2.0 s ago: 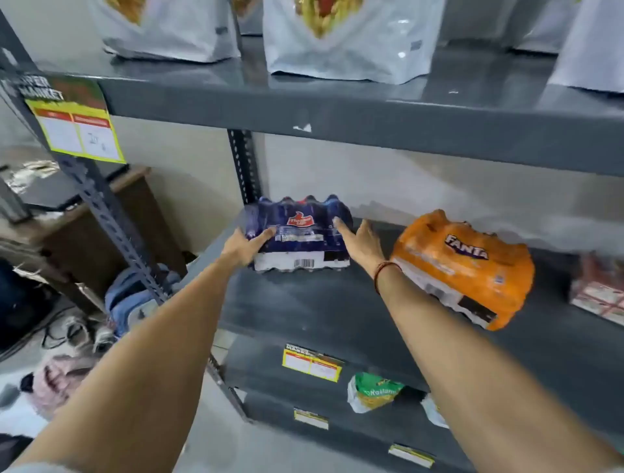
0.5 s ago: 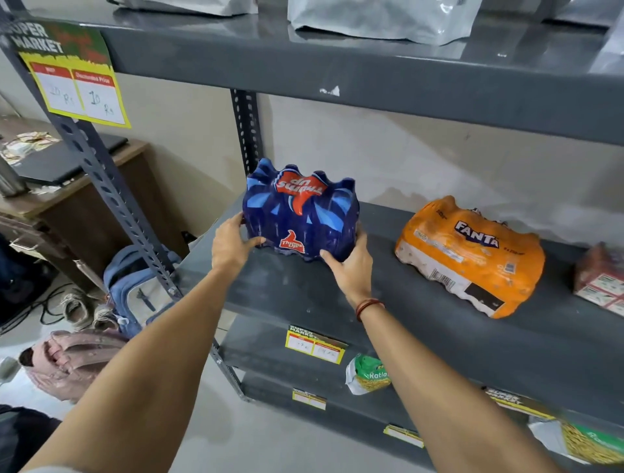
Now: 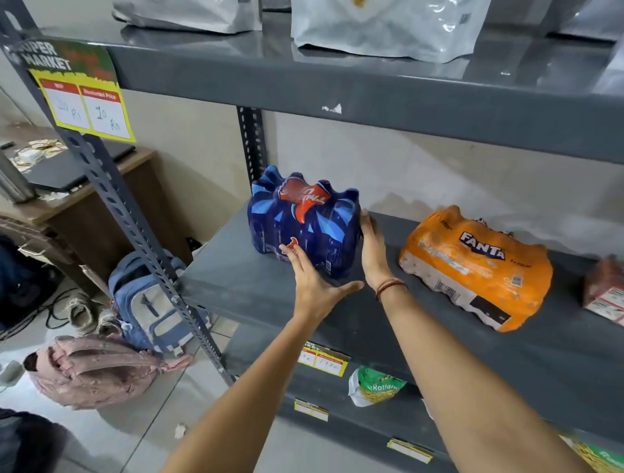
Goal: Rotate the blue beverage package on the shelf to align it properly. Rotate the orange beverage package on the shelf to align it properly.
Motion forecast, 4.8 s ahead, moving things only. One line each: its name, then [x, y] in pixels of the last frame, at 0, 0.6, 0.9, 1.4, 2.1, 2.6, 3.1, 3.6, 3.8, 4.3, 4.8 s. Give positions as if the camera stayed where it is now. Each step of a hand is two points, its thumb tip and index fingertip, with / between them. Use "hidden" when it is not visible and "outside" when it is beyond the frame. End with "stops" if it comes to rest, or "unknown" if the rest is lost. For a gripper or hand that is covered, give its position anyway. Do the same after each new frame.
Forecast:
blue Thums Up bottle pack: [304, 222] [296, 214] [295, 214] [295, 212] [281, 215] [278, 225] [271, 247] [269, 253] stops
left hand: [363, 284]/[296, 240] [280, 269]/[271, 250] [293, 268]/[265, 251] [295, 257]/[268, 246] [235, 239]/[235, 221] [237, 231]/[231, 226] [225, 255]/[218, 246] [221, 268]/[206, 263] [306, 298]/[303, 291] [431, 242]/[416, 230] [444, 226]/[426, 229]
right hand: [360, 211]/[350, 213] [307, 254]/[298, 263] [337, 210]/[336, 209] [329, 187]/[331, 191] [304, 237]/[328, 235] [300, 253]/[326, 245] [297, 282]/[328, 269] [298, 291]/[324, 280] [347, 284]/[366, 273] [526, 278]/[537, 277] [514, 260]/[515, 270]

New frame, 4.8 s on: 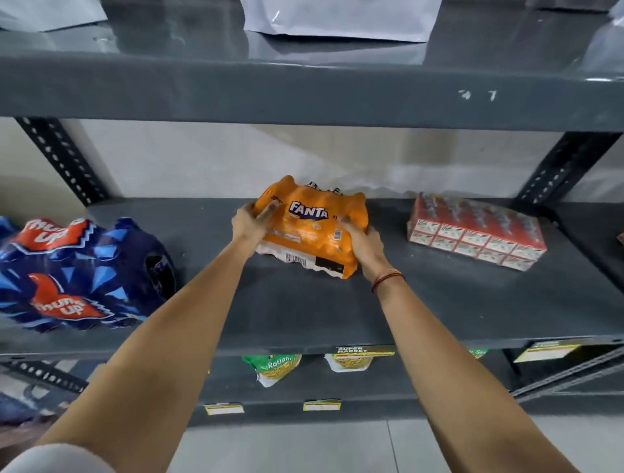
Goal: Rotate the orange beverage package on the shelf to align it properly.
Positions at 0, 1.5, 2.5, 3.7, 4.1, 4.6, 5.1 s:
orange Fanta bottle pack: [310, 227] [303, 231] [299, 230] [299, 229] [301, 236] [311, 268] [310, 277]
left hand: [275, 200]/[268, 206] [300, 243]/[267, 217] [250, 256]/[238, 247] [259, 246]/[248, 235] [261, 255]/[246, 243] [265, 292]/[248, 277] [291, 312]/[266, 290]
right hand: [336, 217]/[349, 224] [347, 237]/[347, 236] [347, 230]/[345, 233] [333, 236]/[347, 231] [336, 248]/[349, 242] [350, 282]/[364, 273] [388, 283]/[392, 272]

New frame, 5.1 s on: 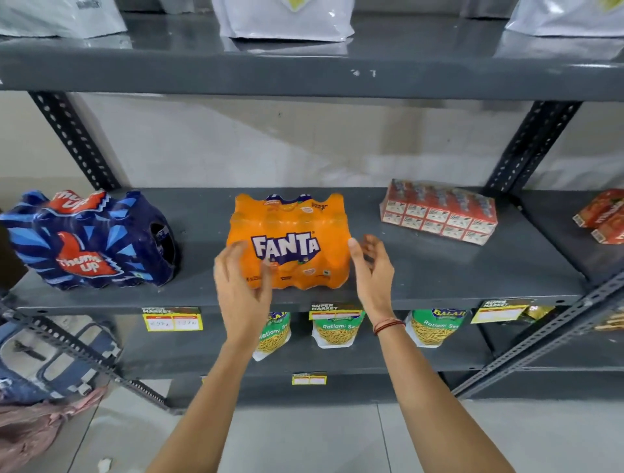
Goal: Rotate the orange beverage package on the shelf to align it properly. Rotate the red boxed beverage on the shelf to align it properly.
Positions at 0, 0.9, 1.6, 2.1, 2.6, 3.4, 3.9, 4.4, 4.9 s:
red Maaza juice carton pack: [439, 212] [440, 207] [443, 215] [446, 225] [448, 222] [467, 221] [451, 214] [444, 213] [445, 217]
left hand: [268, 259]/[249, 243] [405, 190]/[393, 206] [403, 222]/[392, 217] [418, 248]/[392, 228] [456, 241]/[394, 209] [463, 271]/[445, 229] [401, 244]/[395, 221] [435, 245]/[407, 222] [403, 230]/[391, 219]
right hand: [351, 241]/[359, 237] [474, 200]/[480, 215] [483, 227]/[497, 216] [488, 236]/[507, 220] [492, 217]/[495, 219] [516, 252]/[491, 252] [494, 213]/[481, 227] [463, 190]/[475, 193] [483, 201]/[494, 215]

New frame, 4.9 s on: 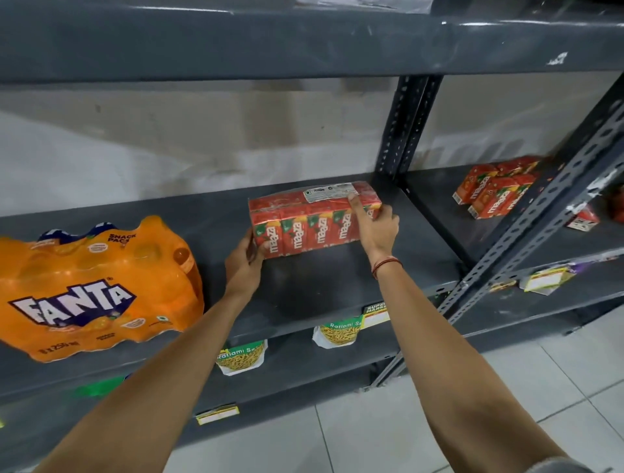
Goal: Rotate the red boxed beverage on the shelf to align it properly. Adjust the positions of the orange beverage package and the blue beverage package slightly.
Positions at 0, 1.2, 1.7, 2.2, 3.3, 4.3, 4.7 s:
orange Fanta bottle pack: [90, 290] [90, 290] [90, 290] [90, 290] [90, 290] [130, 285] [128, 286]
red Maaza juice carton pack: [314, 219] [332, 256] [332, 257] [343, 259] [367, 249] stops
left hand: [269, 242]/[259, 228] [284, 285]/[270, 273] [293, 295]/[274, 278] [304, 294]/[282, 276] [54, 359]/[48, 356] [94, 338]/[65, 316] [82, 344]/[53, 315]
right hand: [350, 197]/[370, 208] [383, 248]/[386, 253] [382, 257]/[394, 249] [395, 257]/[403, 259] [241, 302]/[263, 280] [173, 313]/[208, 275] [171, 315]/[211, 276]

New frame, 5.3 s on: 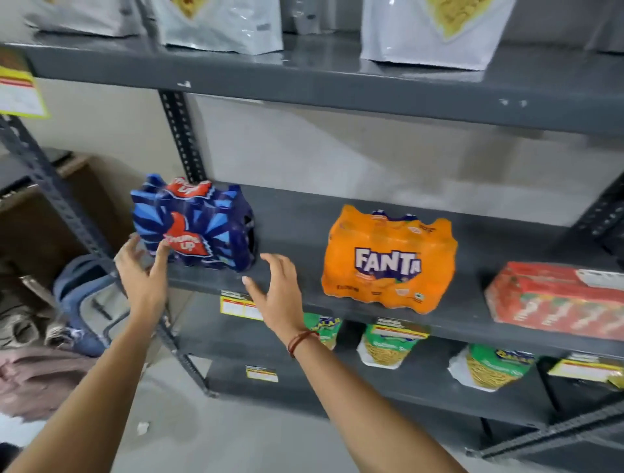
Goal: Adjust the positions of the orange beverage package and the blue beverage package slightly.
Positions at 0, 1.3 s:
blue Thums Up bottle pack: [194, 224] [211, 233]
left hand: [163, 240]/[140, 236] [179, 238]/[161, 235]
right hand: [246, 277]/[262, 258] [241, 263]/[261, 242]

